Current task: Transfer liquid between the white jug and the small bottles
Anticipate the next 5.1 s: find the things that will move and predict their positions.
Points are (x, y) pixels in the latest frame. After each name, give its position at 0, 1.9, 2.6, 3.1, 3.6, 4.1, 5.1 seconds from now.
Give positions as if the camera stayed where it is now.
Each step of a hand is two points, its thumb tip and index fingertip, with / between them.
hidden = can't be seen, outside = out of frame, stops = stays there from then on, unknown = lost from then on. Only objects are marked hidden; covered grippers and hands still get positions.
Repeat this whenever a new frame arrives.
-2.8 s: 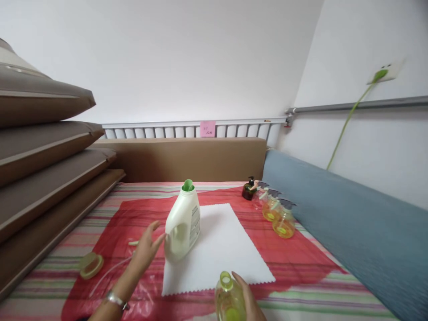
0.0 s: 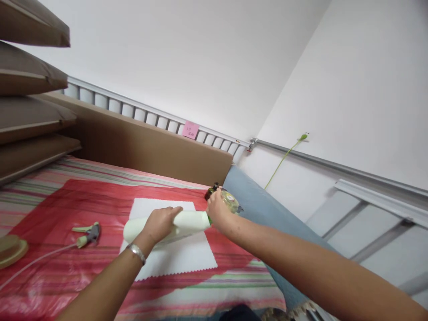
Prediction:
white detergent jug: (171, 226) (158, 212) stops
clear yellow spray bottle: (226, 202) hidden (151, 307) (156, 298) (163, 290) (165, 301) (170, 320)
gray trigger spray head: (92, 235) (94, 231) (118, 198) (149, 220) (152, 231) (153, 235) (153, 246)
left hand: (171, 221)/(182, 210) (87, 239)/(90, 238) (124, 213)/(119, 208) (151, 238)/(150, 226) (153, 249)/(153, 232) (154, 253)/(156, 240) (157, 272)/(155, 253)

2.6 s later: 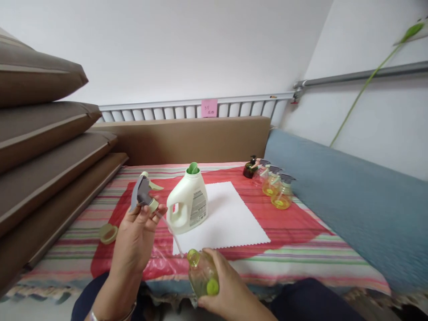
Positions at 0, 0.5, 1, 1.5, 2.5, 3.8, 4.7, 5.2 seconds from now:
clear yellow spray bottle: (203, 275) (202, 269) (205, 264) (207, 272) (214, 289) (209, 263) (211, 254) (207, 266)
gray trigger spray head: (142, 193) (171, 207) (179, 215) (182, 219) (185, 228) (172, 215) (171, 217) (170, 219)
left hand: (150, 204)/(148, 201) (178, 222)/(177, 212) (185, 231)/(185, 216) (187, 234)/(189, 222) (194, 249)/(192, 233) (184, 229)/(181, 217) (180, 229)/(176, 227) (181, 235)/(180, 221)
right hand: (204, 306)/(203, 251) (200, 300)/(201, 240) (201, 291)/(205, 233) (205, 294)/(205, 239) (226, 283)/(199, 254) (229, 240)/(201, 247) (221, 264)/(221, 234) (226, 240)/(194, 258)

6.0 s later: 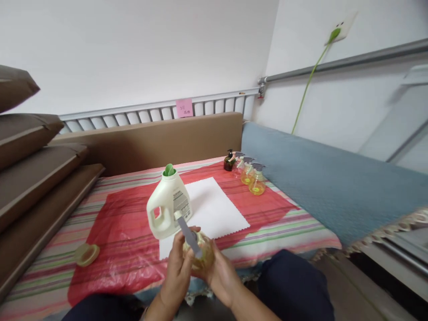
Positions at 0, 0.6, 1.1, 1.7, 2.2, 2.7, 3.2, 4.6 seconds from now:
clear yellow spray bottle: (201, 254) (218, 226) (217, 224) (219, 227) (219, 227) (219, 225) (219, 226) (208, 232)
gray trigger spray head: (188, 235) (221, 213) (227, 209) (235, 209) (235, 209) (233, 210) (230, 211) (205, 217)
left hand: (192, 244)/(191, 229) (218, 222)/(217, 212) (226, 227)/(220, 213) (228, 233)/(221, 215) (227, 233)/(221, 215) (227, 233)/(221, 215) (226, 233)/(220, 215) (212, 219)/(210, 213)
right hand: (211, 238)/(196, 237) (223, 225)/(220, 212) (221, 219)/(222, 210) (227, 215)/(229, 209) (228, 214)/(230, 209) (223, 217)/(226, 212) (221, 218)/(224, 212) (206, 217)/(202, 216)

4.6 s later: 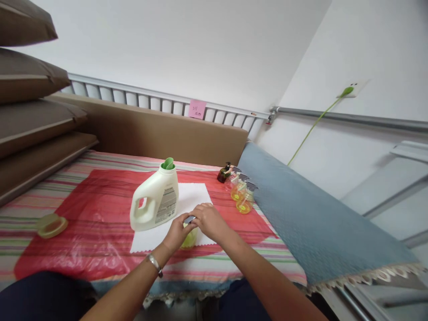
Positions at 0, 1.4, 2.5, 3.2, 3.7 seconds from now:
clear yellow spray bottle: (189, 236) (187, 237) (185, 237) (186, 237) (182, 244)
left hand: (196, 224)/(196, 217) (195, 229)/(194, 218) (196, 231)/(195, 222) (193, 229)/(194, 223) (191, 234)/(193, 225)

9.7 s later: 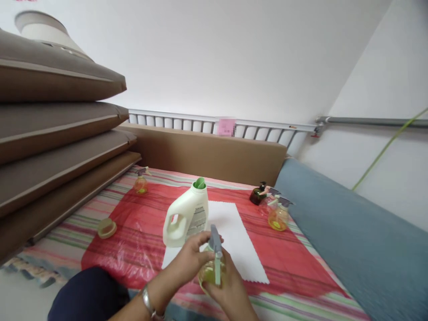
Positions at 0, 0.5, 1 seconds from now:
gray trigger spray head: (215, 243) (215, 234) (212, 231)
left hand: (219, 256)/(221, 241) (218, 251)/(214, 234) (218, 252)/(217, 235)

